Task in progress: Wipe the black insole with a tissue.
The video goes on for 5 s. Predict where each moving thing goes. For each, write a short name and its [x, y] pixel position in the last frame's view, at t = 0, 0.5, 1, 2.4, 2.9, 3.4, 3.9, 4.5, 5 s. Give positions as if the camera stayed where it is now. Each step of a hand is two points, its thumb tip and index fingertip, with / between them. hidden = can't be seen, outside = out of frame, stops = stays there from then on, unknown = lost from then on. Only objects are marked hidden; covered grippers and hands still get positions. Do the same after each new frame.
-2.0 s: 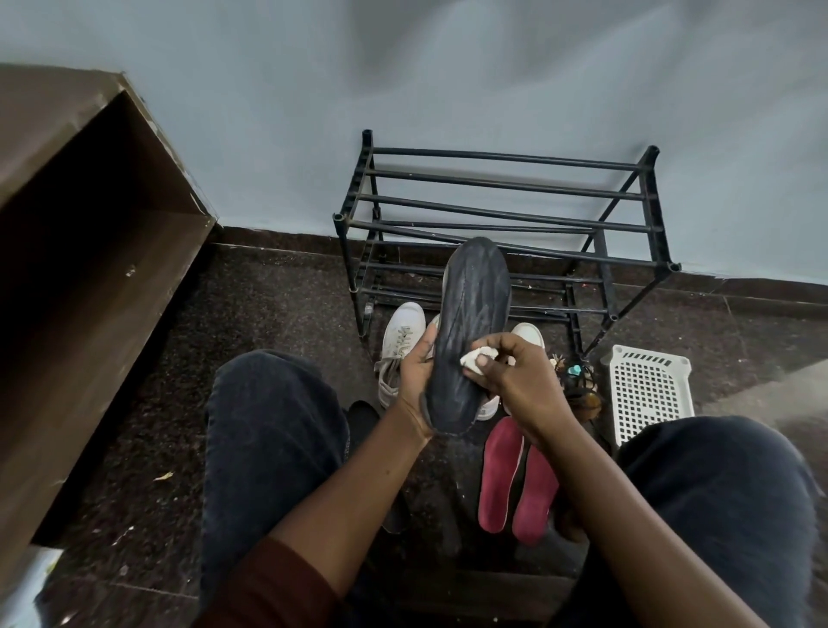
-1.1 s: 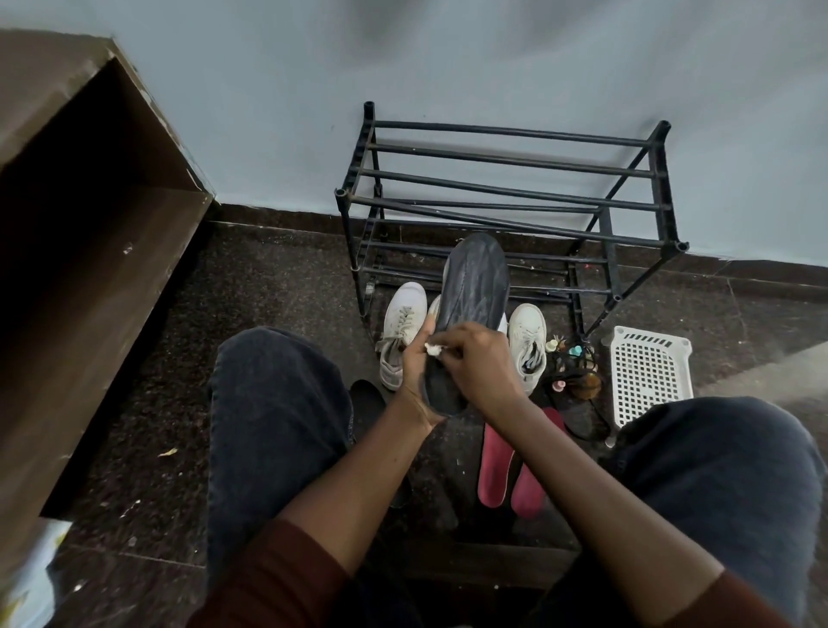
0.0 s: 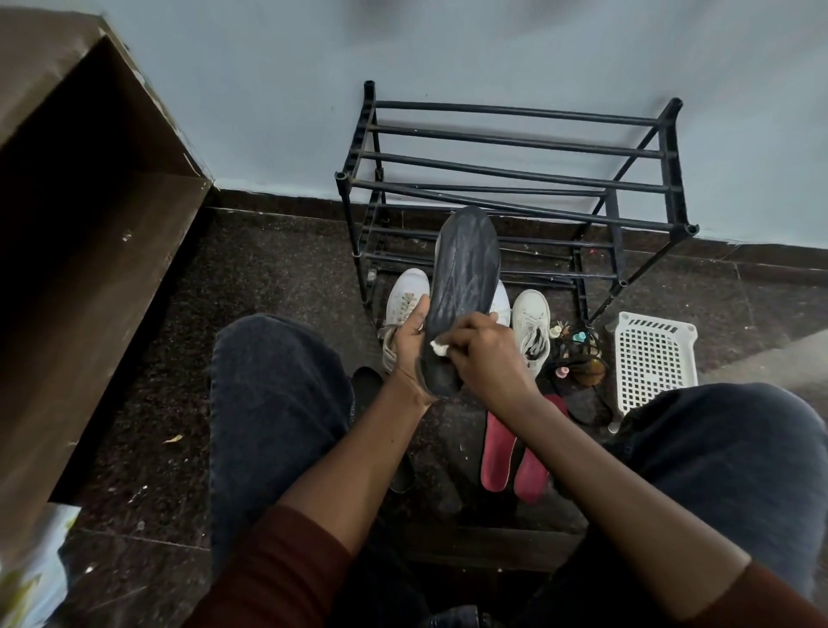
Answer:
black insole: [459, 298] [457, 292] [467, 294] [455, 301] [456, 285] [464, 279] [479, 291] [498, 308] [497, 300]
crumpled white tissue: [439, 346] [446, 343] [432, 331] [421, 364] [440, 353] [449, 363] [444, 361] [449, 347] [456, 339]
left hand: [430, 301]/[484, 303] [425, 298]/[484, 299] [436, 302]/[474, 310] [428, 302]/[471, 299] [439, 275]/[482, 277] [445, 277]/[495, 288] [454, 284]/[505, 294] [484, 314]/[502, 340] [467, 307]/[511, 323]
right hand: [455, 342]/[440, 336] [456, 340]/[446, 331] [444, 330]/[433, 319] [439, 368]/[423, 359] [462, 356]/[440, 354] [467, 375]/[450, 368] [465, 371]/[447, 369] [461, 345]/[448, 339] [474, 335]/[462, 325]

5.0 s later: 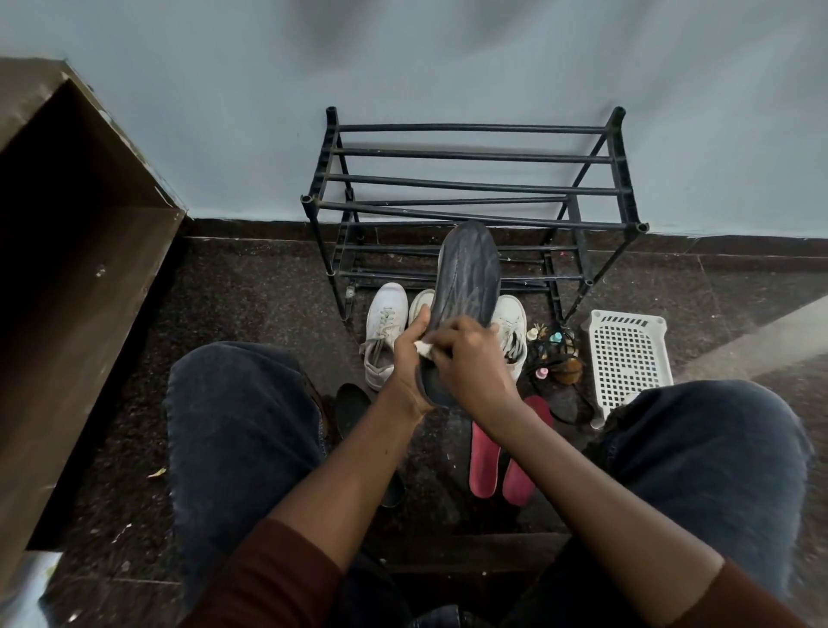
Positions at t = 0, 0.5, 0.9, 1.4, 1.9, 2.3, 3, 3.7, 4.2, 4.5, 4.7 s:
black insole: [461, 308] [473, 293] [471, 298] [468, 325] [469, 307] [461, 310] [449, 307] [450, 311] [449, 321] [441, 327] [429, 325]
crumpled white tissue: [423, 348] [423, 328] [428, 330] [443, 309] [424, 335] [416, 345] [451, 322] [437, 330] [428, 370] [430, 357] [425, 395]
left hand: [433, 317]/[475, 329] [423, 327]/[460, 319] [442, 319]/[467, 322] [452, 327]/[474, 325] [430, 335]/[462, 331] [445, 328]/[457, 330] [424, 304]/[470, 310] [427, 324]/[470, 323] [426, 334]/[465, 336] [417, 336]/[461, 334] [404, 336]/[451, 336]
right hand: [439, 343]/[427, 334] [438, 315]/[430, 311] [447, 325]/[433, 319] [458, 302]/[447, 293] [441, 325]/[431, 319] [433, 341]/[421, 338] [463, 323]/[447, 304] [444, 325]/[450, 304] [432, 363]/[446, 342] [435, 352]/[453, 334] [431, 392]/[445, 373]

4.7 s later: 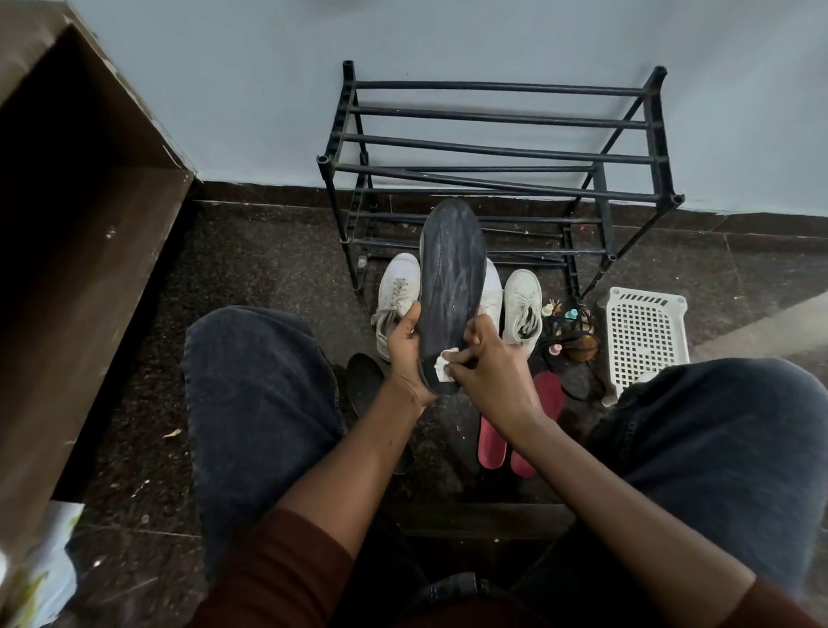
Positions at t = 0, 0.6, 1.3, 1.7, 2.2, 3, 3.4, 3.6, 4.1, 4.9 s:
black insole: [450, 294] [443, 298] [438, 294] [454, 293] [445, 294] [432, 294] [436, 291] [433, 290] [440, 274] [452, 284]
crumpled white tissue: [445, 365] [450, 371] [451, 376] [460, 336] [436, 360] [434, 374] [459, 338] [456, 370] [473, 323] [445, 339]
left hand: [423, 305]/[473, 306] [443, 317]/[470, 318] [431, 317]/[460, 310] [436, 323]/[474, 316] unknown
right hand: [450, 363]/[467, 344] [457, 365]/[468, 351] [460, 377]/[452, 358] [469, 335]/[467, 322] [452, 357]/[436, 344] [443, 375]/[437, 367] [467, 337]/[466, 329] [457, 373]/[463, 369] [473, 323]/[476, 318] [458, 341]/[459, 342]

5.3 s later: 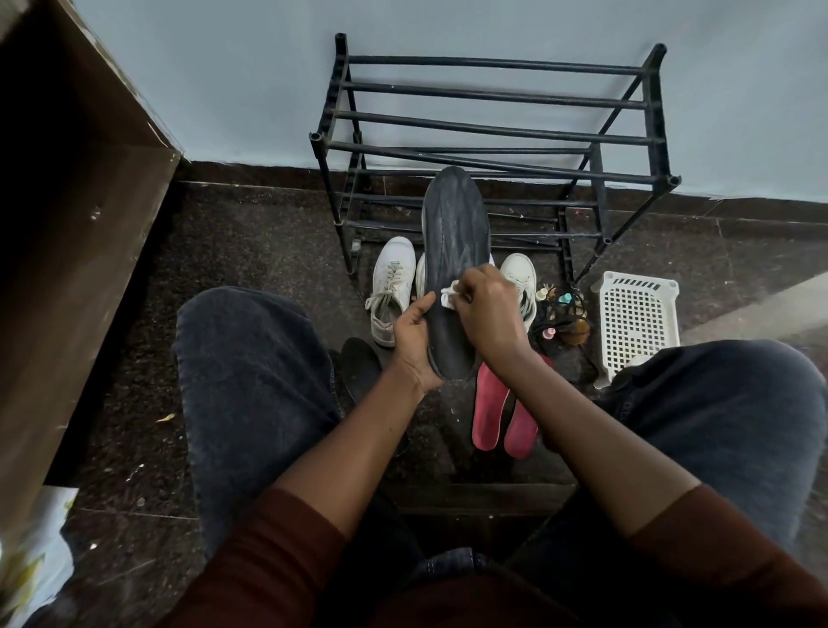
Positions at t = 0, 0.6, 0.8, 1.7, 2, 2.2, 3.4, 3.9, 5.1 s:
black insole: [454, 269] [454, 266] [458, 269] [458, 277] [461, 270] [468, 280] [450, 259] [439, 259] [453, 282]
crumpled white tissue: [450, 295] [448, 313] [453, 289] [449, 331] [453, 314] [465, 296] [460, 322] [451, 343] [432, 354]
left hand: [438, 297]/[474, 291] [430, 288]/[478, 292] [431, 290]/[478, 287] [426, 287]/[479, 295] [425, 289]/[479, 291] [435, 296]/[486, 297] [428, 282]/[482, 289] [419, 280]/[468, 282] [417, 285]/[480, 296]
right hand: [462, 297]/[465, 298] [460, 316]/[464, 318] [468, 289]/[469, 291] [461, 333]/[463, 333] [466, 317]/[466, 317] [480, 295]/[480, 294] [473, 322]/[473, 322] [464, 344]/[467, 352] [442, 353]/[434, 342]

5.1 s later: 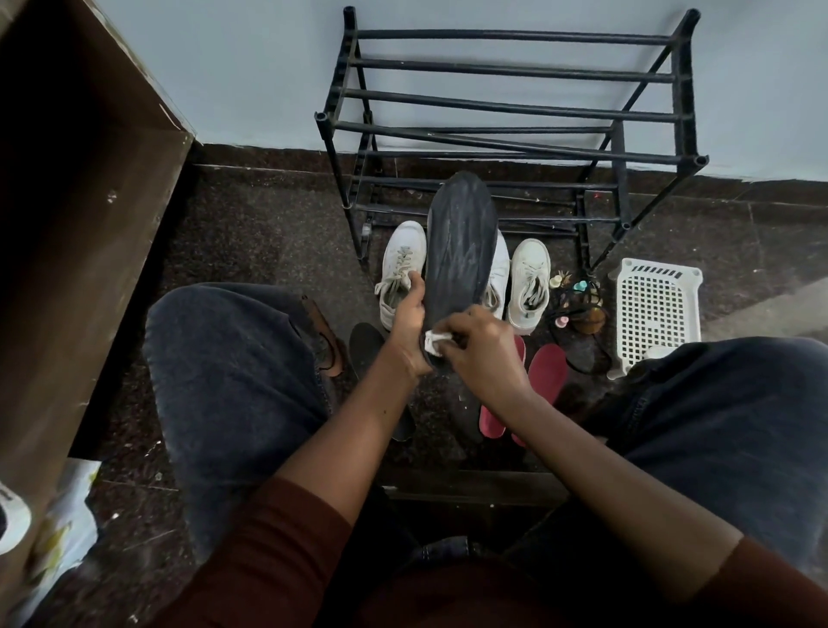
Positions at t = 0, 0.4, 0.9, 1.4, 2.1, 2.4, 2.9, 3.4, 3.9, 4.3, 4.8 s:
black insole: [458, 268] [462, 286] [455, 295] [454, 302] [433, 322] [431, 323] [440, 321] [441, 323] [440, 319] [444, 319] [449, 324]
crumpled white tissue: [435, 342] [435, 322] [436, 344] [463, 327] [439, 365] [472, 311] [449, 346] [449, 351] [457, 316] [447, 345] [442, 354]
left hand: [421, 271]/[485, 283] [432, 286]/[484, 308] [433, 292]/[490, 315] [440, 299]/[486, 320] [420, 285]/[470, 292] [415, 287]/[464, 292] [417, 291]/[467, 293] [413, 296]/[451, 298] [426, 308]/[456, 306] [417, 291]/[462, 297] [414, 292]/[463, 300]
right hand: [444, 341]/[437, 329] [443, 320]/[440, 311] [442, 342]/[438, 331] [470, 327]/[470, 322] [436, 371]/[444, 363] [474, 312]/[478, 307] [456, 344]/[456, 332] [457, 346]/[457, 339] [469, 313]/[466, 303] [456, 340]/[453, 332] [451, 352]/[444, 345]

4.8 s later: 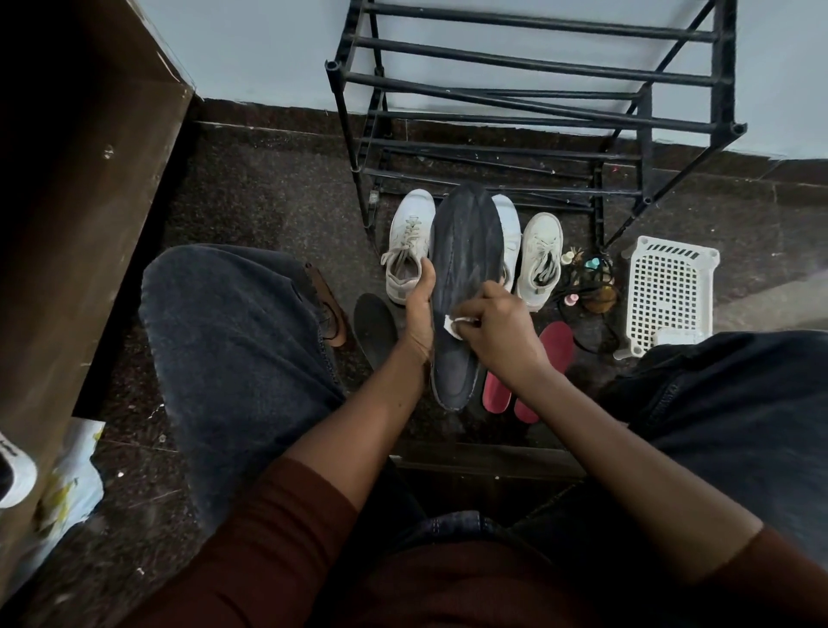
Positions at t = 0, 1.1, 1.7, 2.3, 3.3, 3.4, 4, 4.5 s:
black insole: [462, 294] [465, 293] [470, 303] [470, 301] [473, 292] [476, 294] [472, 298] [478, 310]
crumpled white tissue: [454, 325] [449, 311] [455, 302] [465, 308] [473, 354] [474, 329] [448, 317] [444, 321]
left hand: [428, 259]/[478, 269] [421, 268]/[473, 270] [444, 275]/[490, 278] [443, 270]/[488, 277] [437, 265]/[494, 269] [438, 266]/[490, 272] [446, 293]/[480, 296] [449, 310]/[480, 306]
right hand: [463, 323]/[456, 316] [454, 315]/[453, 307] [461, 307]/[457, 301] [467, 311]/[467, 306] [477, 359]/[474, 348] [477, 332]/[478, 324] [447, 315]/[449, 304] [448, 321]/[449, 310]

